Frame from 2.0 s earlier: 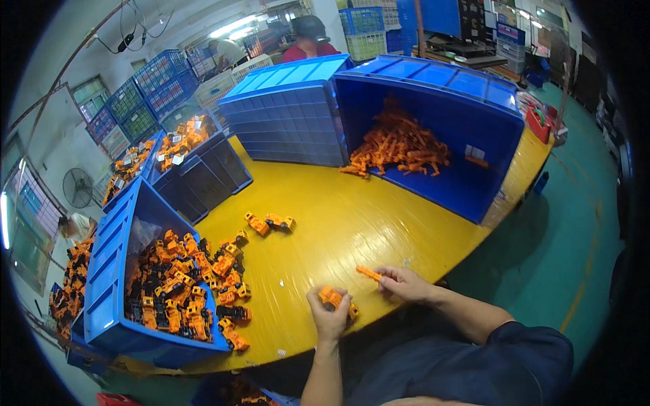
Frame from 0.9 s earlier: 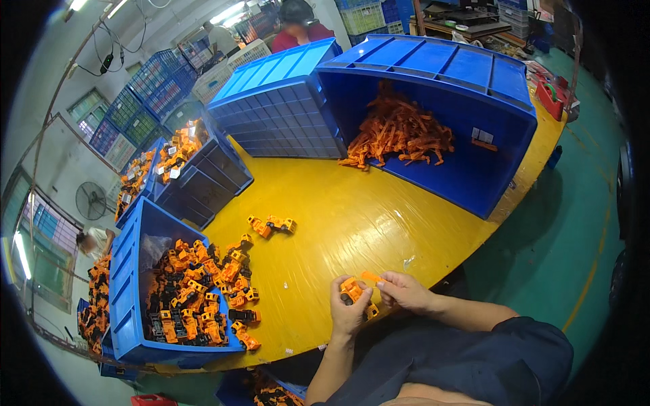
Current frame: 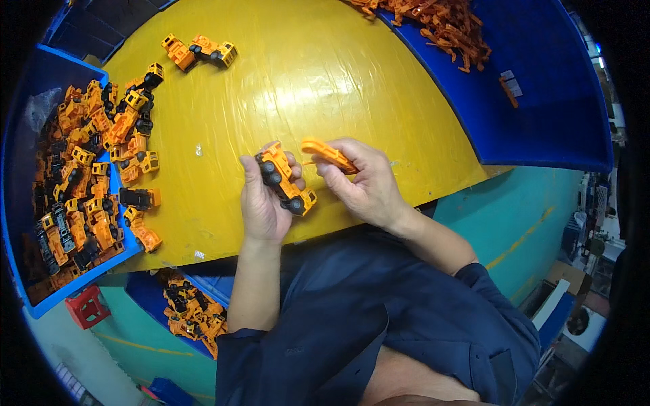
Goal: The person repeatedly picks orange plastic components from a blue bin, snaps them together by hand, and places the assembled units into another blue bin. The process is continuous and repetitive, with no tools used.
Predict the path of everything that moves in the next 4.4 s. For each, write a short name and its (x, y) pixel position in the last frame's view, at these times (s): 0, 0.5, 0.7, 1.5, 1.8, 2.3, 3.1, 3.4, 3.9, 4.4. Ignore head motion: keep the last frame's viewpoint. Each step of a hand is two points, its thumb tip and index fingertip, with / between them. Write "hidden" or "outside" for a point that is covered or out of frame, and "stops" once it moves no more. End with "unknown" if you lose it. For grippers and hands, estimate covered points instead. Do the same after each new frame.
orange toy truck body: (285, 180) (286, 178) (287, 176) (294, 173) (295, 169) (298, 170) (305, 186) (232, 240) hidden hidden
orange plastic crane arm: (328, 154) (324, 151) (327, 152) (317, 166) (322, 158) (306, 158) (319, 178) (248, 244) hidden hidden
orange plastic crane arm: hidden hidden hidden hidden hidden hidden hidden hidden (372, 144) (317, 183)
left hand: (247, 161)/(279, 147) (250, 151)/(283, 138) (248, 148)/(286, 135) (258, 153)/(285, 138) (257, 151)/(282, 134) (269, 154)/(285, 138) (300, 160)/(296, 146) (222, 230)/(222, 202) (147, 285)/(136, 283) (310, 199)/(308, 188)
right hand: (321, 171)/(316, 152) (317, 165)/(310, 152) (320, 163)/(316, 149) (312, 177)/(314, 158) (312, 172)/(320, 160) (311, 172)/(331, 173) (435, 67)/(431, 56) (456, 43)/(457, 40) (381, 133)/(370, 125) (323, 189)/(308, 176)

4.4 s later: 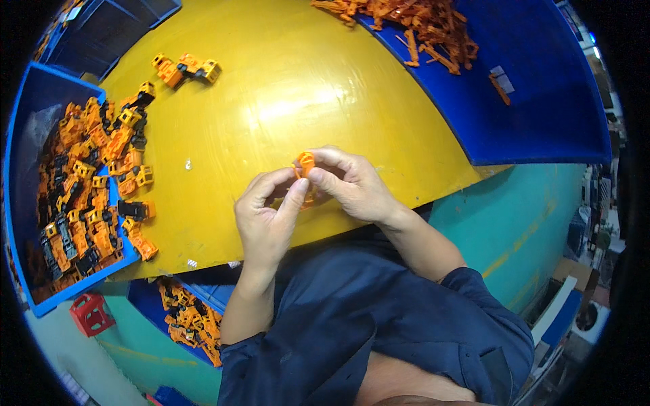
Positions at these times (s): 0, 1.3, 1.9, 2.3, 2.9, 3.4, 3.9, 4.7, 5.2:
orange toy truck body: (200, 68) (236, 119) (284, 171) (280, 177) (287, 180) (291, 181) (290, 178) hidden hidden
orange plastic crane arm: (306, 167) (313, 166) (325, 146) (318, 167) (314, 170) (303, 170) (301, 173) hidden hidden
orange plastic crane arm: (411, 48) (411, 48) (411, 48) (411, 48) (411, 48) (411, 48) (411, 48) (417, 47) (396, 72)
left hand: (301, 183)/(298, 173) (235, 99)/(206, 94) (259, 147)/(273, 131) (245, 152)/(279, 140) (251, 160)/(276, 145) (264, 159)/(278, 143) (274, 162)/(277, 148) (185, 312)/(165, 302) (153, 199)/(127, 201)
right hand: (312, 172)/(298, 162) (308, 185)/(309, 178) (317, 164)/(315, 161) (309, 178)/(313, 167) (311, 186)/(321, 178) (308, 184)/(325, 186) (300, 185)/(314, 160) (420, 42)/(421, 37) (390, 82)/(388, 76)

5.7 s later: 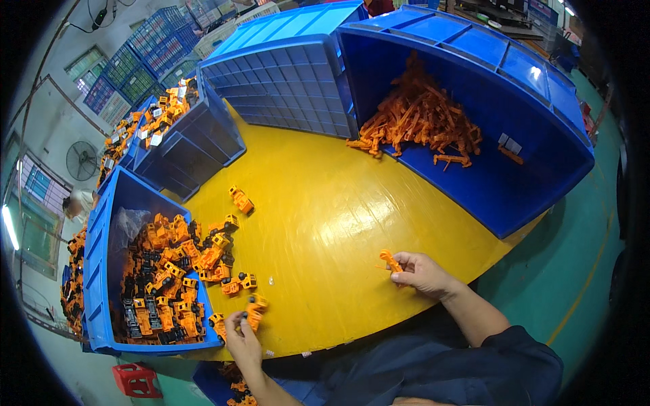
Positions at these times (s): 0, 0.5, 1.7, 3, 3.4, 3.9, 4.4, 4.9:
orange toy truck body: (254, 313) (352, 288) (348, 288) (351, 291) (340, 299) hidden hidden hidden
orange plastic crane arm: (391, 263) (368, 276) (358, 281) (356, 284) (345, 296) hidden hidden hidden
orange toy truck body: (218, 326) (218, 326) (218, 326) (218, 326) (218, 326) (218, 326) (221, 326) (287, 322)
orange plastic crane arm: (452, 159) (452, 159) (452, 159) (452, 159) (452, 159) (440, 152) (430, 208) (403, 252)
left hand: (243, 318)/(240, 314) (344, 284)/(349, 272) (325, 277)/(344, 264) (336, 280)/(344, 270) (317, 287)/(320, 276) (239, 385)/(225, 379) (234, 333)/(213, 328) (277, 325)/(263, 313)
right hand: (389, 275)/(382, 269) (370, 281)/(372, 270) (365, 288)/(364, 279) (362, 295)/(376, 290) (363, 287)/(364, 263) (442, 153)/(446, 151) (436, 219)/(436, 203) (410, 257)/(408, 250)

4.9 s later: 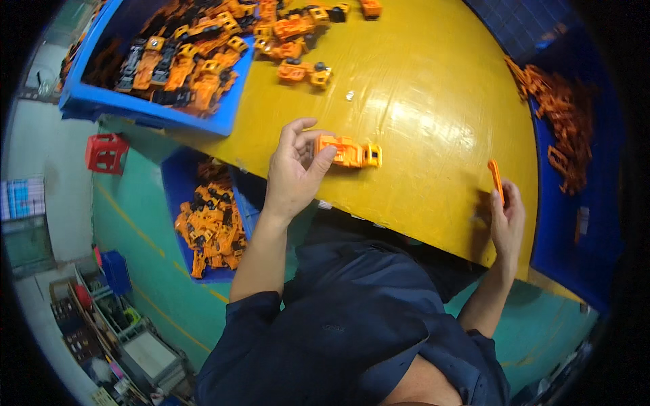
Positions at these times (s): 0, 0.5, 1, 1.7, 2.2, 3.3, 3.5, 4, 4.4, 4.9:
orange toy truck body: (347, 153) (404, 172) (405, 173) (409, 176) (414, 170) (291, 168) hidden hidden hidden hidden
orange plastic crane arm: (496, 179) (447, 154) (433, 175) (422, 180) (431, 166) (289, 169) hidden hidden hidden hidden
orange toy truck body: (305, 73) (305, 73) (305, 73) (305, 73) (305, 73) (305, 73) (305, 73) (305, 73) (314, 71) (294, 88)
orange plastic crane arm: hidden (554, 144) (554, 144) (554, 144) (554, 144) (554, 144) (554, 144) (561, 148) (475, 178) (477, 180)
left hand: (329, 149)/(316, 125) (372, 118)/(397, 134) (380, 121)/(402, 135) (390, 137)/(405, 135) (393, 132)/(410, 133) (281, 146)/(270, 130) (222, 184)/(200, 168) (272, 159)/(264, 150) (297, 76)/(310, 56) (283, 104)/(276, 72)
right hand: (494, 189)/(493, 180) (425, 174)/(433, 153) (419, 187)/(424, 171) (417, 195)/(426, 180) (418, 186)/(426, 183) (520, 156)/(520, 152) (556, 164)/(557, 158) (555, 162)/(557, 157) (472, 197)/(465, 178) (471, 187)/(460, 180)

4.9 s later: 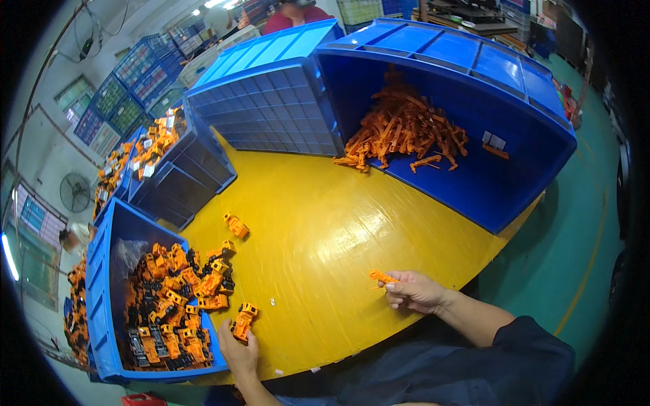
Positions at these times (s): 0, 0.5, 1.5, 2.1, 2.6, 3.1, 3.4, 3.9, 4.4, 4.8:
orange toy truck body: (244, 322) (266, 307) (336, 310) (341, 312) (343, 314) (259, 387) hidden hidden hidden hidden
orange plastic crane arm: (383, 277) (383, 290) (342, 320) (344, 304) (347, 306) (264, 385) hidden hidden hidden hidden
orange toy truck body: (211, 280) (211, 280) (211, 280) (211, 280) (211, 280) (211, 280) (211, 280) (216, 271) (293, 320) (323, 321)
orange plastic crane arm: (427, 161) (427, 161) (427, 161) (427, 161) (427, 161) (427, 161) (430, 167) (406, 259) (346, 279) (335, 302)
left hand: (246, 334)/(226, 319) (244, 310)/(245, 296) (310, 304)/(327, 289) (311, 306)/(324, 290) (324, 307)/(327, 296) (270, 387)/(256, 379) (281, 399)/(263, 389) (217, 284)/(203, 273) (264, 310)/(280, 297) (289, 309)/(306, 294)
right hand: (386, 283)/(378, 286) (374, 300)/(371, 293) (354, 317)/(351, 309) (350, 313)/(366, 309) (349, 315)/(357, 299) (422, 186)/(421, 182) (418, 154)/(425, 156) (413, 265)/(410, 259) (355, 289)/(357, 295) (335, 313)/(333, 302)

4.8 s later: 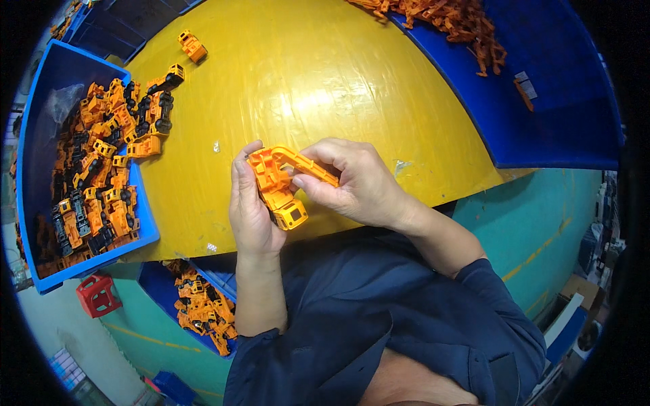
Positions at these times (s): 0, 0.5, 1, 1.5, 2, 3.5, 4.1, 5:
orange toy truck body: (276, 189) (279, 190) (279, 183) (290, 187) (275, 183) hidden hidden hidden
orange plastic crane arm: (305, 164) (277, 200) (291, 174) (296, 176) (294, 175) hidden hidden hidden
orange toy truck body: (157, 113) (157, 113) (157, 113) (157, 113) (157, 113) (163, 104) (223, 146) (310, 184)
orange plastic crane arm: hidden hidden hidden hidden hidden (390, 157) (401, 157) (349, 176)
left hand: (232, 164)/(261, 145) (241, 166)/(271, 149) (238, 170)/(262, 149) (264, 169)/(278, 157) (251, 171)/(257, 155) (177, 122)/(159, 114) (231, 143)/(211, 128) (283, 160)/(313, 146)
right hand: (298, 182)/(299, 165) (298, 205)/(304, 190) (293, 193)/(313, 186) (300, 193)/(322, 191) (289, 188)/(302, 158) (392, 182)/(384, 161) (400, 152)/(383, 159) (338, 187)/(343, 170)

